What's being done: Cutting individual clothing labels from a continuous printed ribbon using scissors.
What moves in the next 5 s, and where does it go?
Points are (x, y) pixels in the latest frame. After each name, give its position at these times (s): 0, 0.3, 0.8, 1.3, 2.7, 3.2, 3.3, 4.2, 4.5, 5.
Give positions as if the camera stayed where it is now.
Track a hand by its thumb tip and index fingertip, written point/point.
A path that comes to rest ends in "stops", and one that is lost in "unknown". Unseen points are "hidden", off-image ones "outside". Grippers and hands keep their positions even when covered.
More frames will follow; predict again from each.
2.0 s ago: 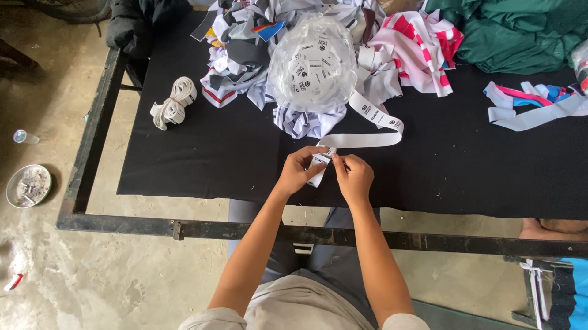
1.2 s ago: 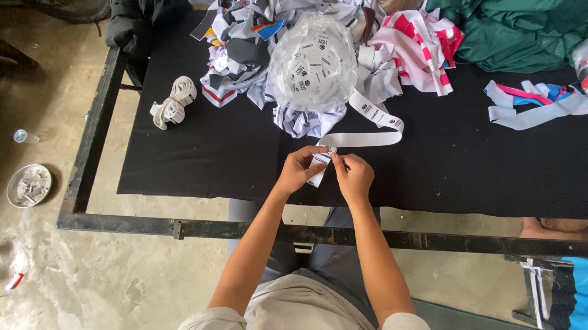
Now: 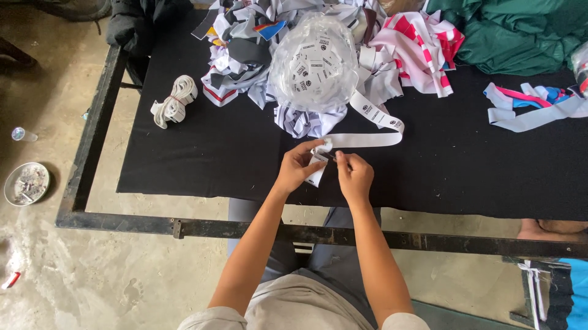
thread snips scissors: (334, 157) (345, 154) (351, 158) (348, 159) (358, 156) (363, 155) (362, 155) (375, 142) (357, 106) (333, 90)
single white printed label: hidden hidden hidden hidden (326, 152) (329, 151) (330, 151) (342, 120) (329, 85) (314, 77)
left hand: (324, 165)/(322, 144) (327, 165)/(321, 141) (326, 159)/(321, 141) (319, 152)/(325, 151) (308, 146)/(308, 142) (309, 144)/(308, 141) (311, 145)/(309, 141) (306, 146)/(313, 142) stops
right hand: (337, 152)/(337, 162) (334, 154)/(335, 157) (331, 161)/(338, 151) (332, 158)/(336, 156) (339, 157)/(341, 155) (343, 153)/(345, 151) (344, 155)/(345, 153) (353, 138)/(360, 142) (335, 102)/(343, 106) (313, 94)/(315, 94)

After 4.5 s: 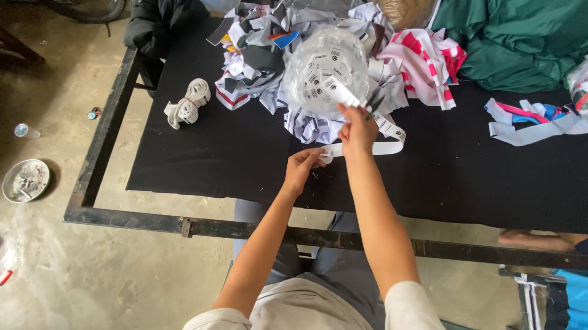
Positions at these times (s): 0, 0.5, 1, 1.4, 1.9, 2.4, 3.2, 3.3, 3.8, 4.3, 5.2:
thread snips scissors: (367, 114) (345, 97) (354, 156) (363, 153) (375, 103) (357, 152) (358, 154) (358, 155) (359, 155) (358, 156) (341, 158)
long white printed label ribbon: (384, 148) (377, 147) (382, 148) (383, 147) (389, 147) (383, 146) (379, 147) (379, 146) (376, 147) (371, 153) (341, 172)
single white printed label: (341, 93) (327, 85) (335, 86) (335, 86) hidden hidden hidden hidden hidden hidden hidden
left hand: (319, 152)/(324, 149) (318, 150)/(322, 149) (329, 155)/(333, 150) (338, 164)/(343, 157) (326, 156)/(330, 150) (326, 155)/(333, 137) (336, 163)/(333, 139) (341, 169)/(339, 148) (334, 162)/(327, 145) (333, 158)/(331, 159) (331, 156)/(327, 166)
right hand: (347, 109)/(353, 113) (326, 100)/(328, 100) (342, 154)/(341, 149) (350, 150)/(351, 143) (357, 97)/(355, 109) (340, 147)/(339, 142) (345, 162)/(345, 165) (345, 163)/(345, 166) (341, 157)/(336, 154) stops

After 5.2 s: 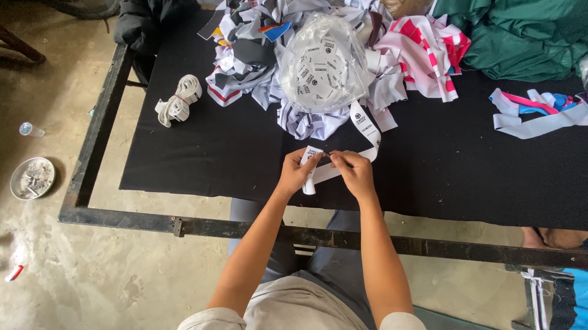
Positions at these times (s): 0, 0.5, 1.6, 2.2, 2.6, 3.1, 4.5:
thread snips scissors: (333, 156) (332, 156) (332, 158) (332, 159) (340, 157) (359, 153) (348, 152)
long white printed label ribbon: (333, 171) (333, 171) (332, 171) (333, 172) (332, 172) (372, 140) (368, 151)
left hand: (322, 154)/(318, 164) (322, 154)/(316, 166) (325, 156)/(319, 168) (325, 158)/(317, 169) (326, 160)/(320, 169) (334, 175)/(331, 152) (330, 184)/(336, 167)
right hand: (332, 155)/(329, 154) (332, 155)/(329, 157) (332, 156)/(328, 157) (332, 155)/(328, 156) (330, 156)/(330, 154) (346, 150)/(349, 151) (334, 153)/(343, 135)

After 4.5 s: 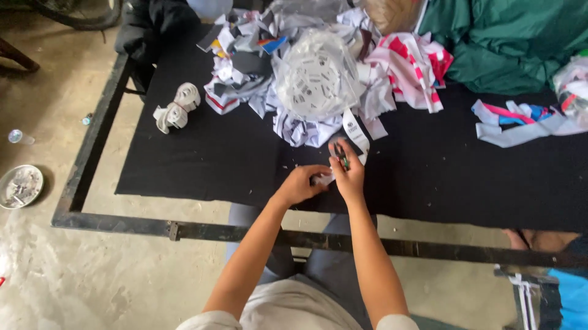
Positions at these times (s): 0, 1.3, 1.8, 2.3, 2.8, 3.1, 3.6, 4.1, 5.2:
thread snips scissors: (342, 157) (327, 163) (327, 166) (328, 169) (330, 170) (347, 161) (345, 161) (337, 168) (342, 165)
long white printed label ribbon: (361, 156) (313, 163) (312, 166) (318, 164) (310, 171) (313, 159) (323, 163) (314, 156) (307, 146)
left hand: (324, 188)/(330, 171) (305, 157)/(303, 157) (293, 149)/(292, 142) (290, 152)/(284, 131) (276, 154)/(270, 135) (290, 147)/(248, 134) (333, 176)/(324, 170) (321, 164)/(319, 158) (300, 151)/(292, 136)
right hand: (329, 158)/(337, 141) (310, 169)/(315, 154) (310, 170)/(312, 158) (316, 166)/(318, 154) (319, 163)/(322, 153) (346, 161)/(348, 153) (336, 157)/(341, 142) (325, 161)/(321, 152) (328, 161)/(323, 142)

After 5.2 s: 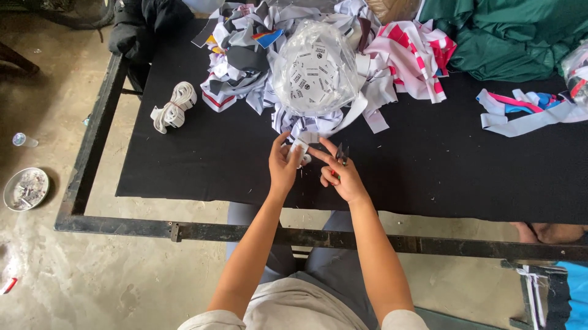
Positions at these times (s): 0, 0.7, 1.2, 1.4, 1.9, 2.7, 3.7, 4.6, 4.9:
thread snips scissors: (341, 160) (335, 162) (386, 157) (393, 162) (361, 162) (348, 156) (379, 156) stops
long white printed label ribbon: (305, 143) (314, 156) (344, 147) (353, 146) (340, 135) (332, 145) (346, 138) stops
left hand: (298, 148)/(289, 133) (313, 157)/(302, 134) (305, 152)/(294, 131) (291, 145)/(286, 130) (299, 149)/(294, 135) (317, 160)/(311, 140) (304, 153)/(297, 138) (299, 153)/(292, 139) (299, 153)/(291, 139)
right hand: (327, 157)/(321, 138) (322, 156)/(310, 142) (381, 143)/(376, 130) (394, 146)/(393, 135) (355, 147)/(357, 131) (334, 155)/(326, 148) (375, 146)/(371, 130) stops

